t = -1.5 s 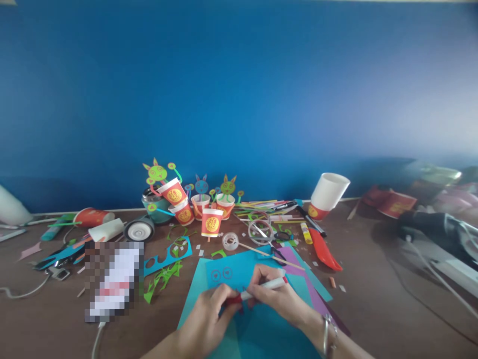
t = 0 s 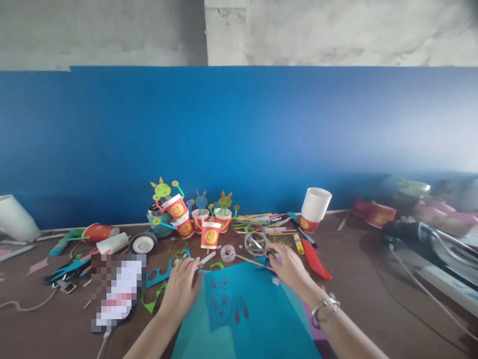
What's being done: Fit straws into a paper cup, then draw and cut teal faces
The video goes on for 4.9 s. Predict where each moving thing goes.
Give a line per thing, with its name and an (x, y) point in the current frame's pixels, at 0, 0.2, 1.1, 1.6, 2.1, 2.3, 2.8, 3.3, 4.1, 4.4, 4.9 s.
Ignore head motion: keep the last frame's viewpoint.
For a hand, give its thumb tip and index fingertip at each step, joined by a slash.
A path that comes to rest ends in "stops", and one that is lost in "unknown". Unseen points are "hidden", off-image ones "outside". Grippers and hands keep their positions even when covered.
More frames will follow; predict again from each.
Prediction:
black-handled scissors: (270, 253) (269, 251) (292, 221) (293, 253) (258, 251) (259, 251) (258, 250) (258, 249) (256, 253) (251, 258) (255, 257)
large teal paper sheet: (258, 312) (259, 314) (286, 312) (221, 206) (241, 220) (240, 223) (248, 219) (247, 222) (251, 229) (251, 235) (255, 235)
left hand: (202, 273)/(203, 270) (220, 289)/(219, 273) (230, 277)/(229, 285) (203, 234)/(199, 219) (220, 246)/(219, 231) (223, 250)/(222, 233) (225, 253)/(223, 235) (224, 253)/(223, 238) (228, 261)/(233, 246) (224, 252)/(221, 242) (230, 256)/(231, 255)
right hand: (271, 256)/(265, 249) (275, 263)/(265, 249) (292, 233)/(288, 220) (284, 247)/(285, 244) (254, 253)/(247, 247) (254, 254)/(248, 249) (251, 255)/(250, 259) (253, 255)/(257, 266) (252, 256)/(250, 269) (247, 263)/(242, 269) (254, 264)/(246, 269)

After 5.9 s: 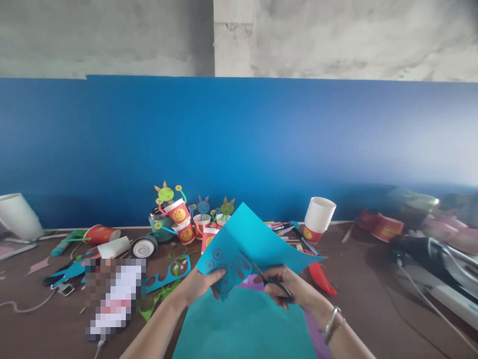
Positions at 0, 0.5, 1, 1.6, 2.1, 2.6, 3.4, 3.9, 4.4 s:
black-handled scissors: (264, 278) (265, 269) (258, 265) (257, 264) (258, 265) (260, 277) (252, 246) (278, 250) (310, 256)
large teal paper sheet: (255, 246) (255, 236) (249, 239) (253, 231) (252, 228) (257, 231) (296, 229) (283, 263) (267, 308)
teal paper piece with drawn faces: hidden hidden hidden hidden hidden hidden (216, 244) (230, 258) (222, 248)
left hand: (229, 270)/(228, 279) (221, 253)/(225, 251) (216, 242)/(221, 236) (225, 245)/(231, 242) (225, 246)/(230, 240) (232, 251)/(238, 245) (217, 239)/(220, 237) (227, 251)/(229, 252) (219, 241)/(220, 241)
right hand: (263, 288)/(255, 285) (263, 277)/(256, 281) (256, 278)/(249, 277) (253, 276)/(250, 280) (243, 278)/(244, 274) (247, 272)/(238, 273) (248, 249)/(245, 260) unknown

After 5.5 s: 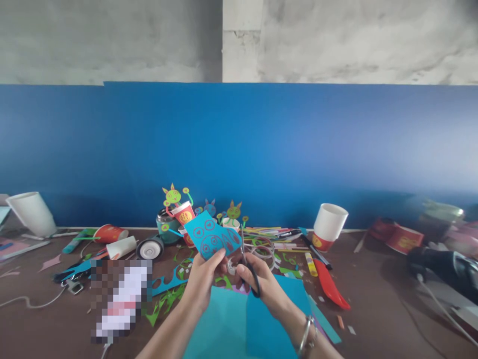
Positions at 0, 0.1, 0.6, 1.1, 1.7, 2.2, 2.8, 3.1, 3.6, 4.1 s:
black-handled scissors: (246, 262) (246, 262) (246, 262) (245, 261) (242, 266) (243, 266) (241, 270) stops
left hand: (227, 249)/(226, 258) (227, 249)/(226, 258) (229, 249)/(226, 261) (229, 247)/(224, 259) (228, 248)/(228, 254) (232, 258)/(241, 264) (231, 250)/(231, 254) (229, 250)/(231, 251) (229, 257)/(231, 258) (228, 253)/(231, 257)
right hand: (236, 266)/(235, 271) (236, 265)/(236, 273) (237, 265)/(238, 273) (236, 264)/(233, 267) (232, 269)/(229, 270) (234, 270)/(231, 273) (230, 273)/(228, 276) stops

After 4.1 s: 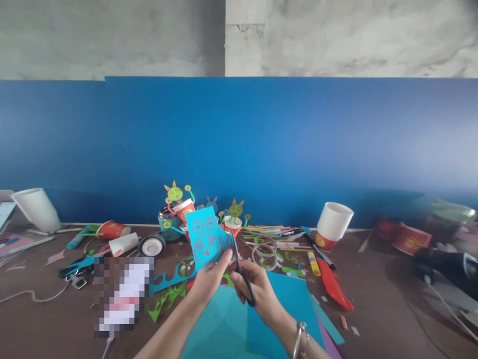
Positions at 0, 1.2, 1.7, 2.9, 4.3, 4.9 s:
black-handled scissors: (239, 268) (242, 266) (243, 267) (241, 269) (266, 263) (251, 284)
teal paper piece with drawn faces: (208, 236) (212, 237) (213, 238) (238, 225) (257, 286) (221, 222)
left hand: (230, 251)/(233, 256) (233, 254)/(237, 259) (234, 257)/(236, 264) (217, 238)/(216, 243) (240, 263)/(235, 266) (214, 239)/(210, 247)
right hand: (230, 275)/(228, 276) (232, 277)/(234, 277) (232, 276)/(235, 278) (231, 278)/(233, 281) (261, 272)/(255, 259) (243, 297)/(246, 296)

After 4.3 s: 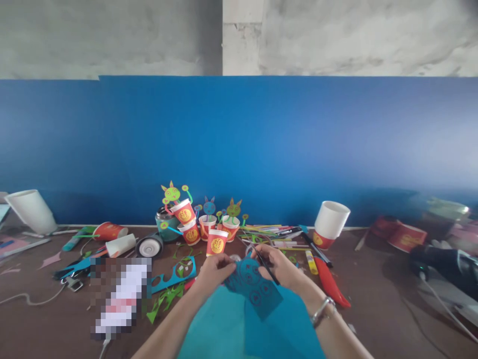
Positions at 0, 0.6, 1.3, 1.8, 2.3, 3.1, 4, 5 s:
black-handled scissors: (264, 262) (248, 284) (246, 260) (246, 261) (245, 266) (241, 265) (241, 268) (244, 270)
teal paper piece with drawn faces: (255, 285) (219, 221) (234, 228) (235, 228) (237, 232) (242, 240) (244, 245) (246, 251)
left hand: (238, 263)/(234, 265) (212, 239)/(208, 247) (222, 244)/(217, 253) (220, 242)/(215, 251) (226, 244)/(224, 247) (223, 243)/(221, 252) (221, 240)/(223, 253) (235, 250)/(232, 266)
right hand: (259, 271)/(254, 259) (240, 297)/(243, 295) (238, 264)/(237, 271) (238, 266)/(241, 273) (235, 271)/(238, 277) (236, 272)/(234, 277) (233, 276)/(235, 278) (236, 276)/(239, 283)

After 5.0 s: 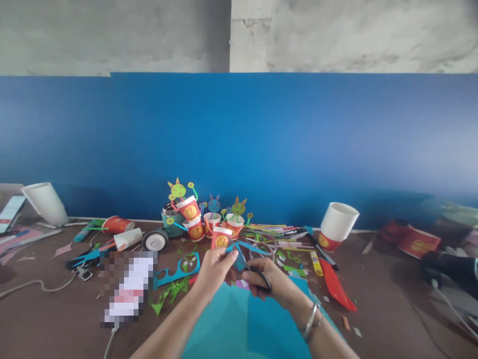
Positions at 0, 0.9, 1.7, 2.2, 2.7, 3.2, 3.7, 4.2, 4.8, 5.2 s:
small teal paper piece with drawn ears: (235, 255) (226, 242) (226, 243) (226, 243) stops
left hand: (239, 249)/(236, 264) (232, 243)/(234, 243) (231, 245)/(234, 248) (232, 246)/(236, 247) (234, 248)/(237, 250) (236, 250)/(237, 254) (235, 249)/(237, 249) (237, 248)/(239, 249) (237, 249)/(241, 248) (238, 252)/(240, 254)
right hand: (240, 274)/(243, 281) (236, 275)/(234, 271) (237, 275)/(236, 281) stops

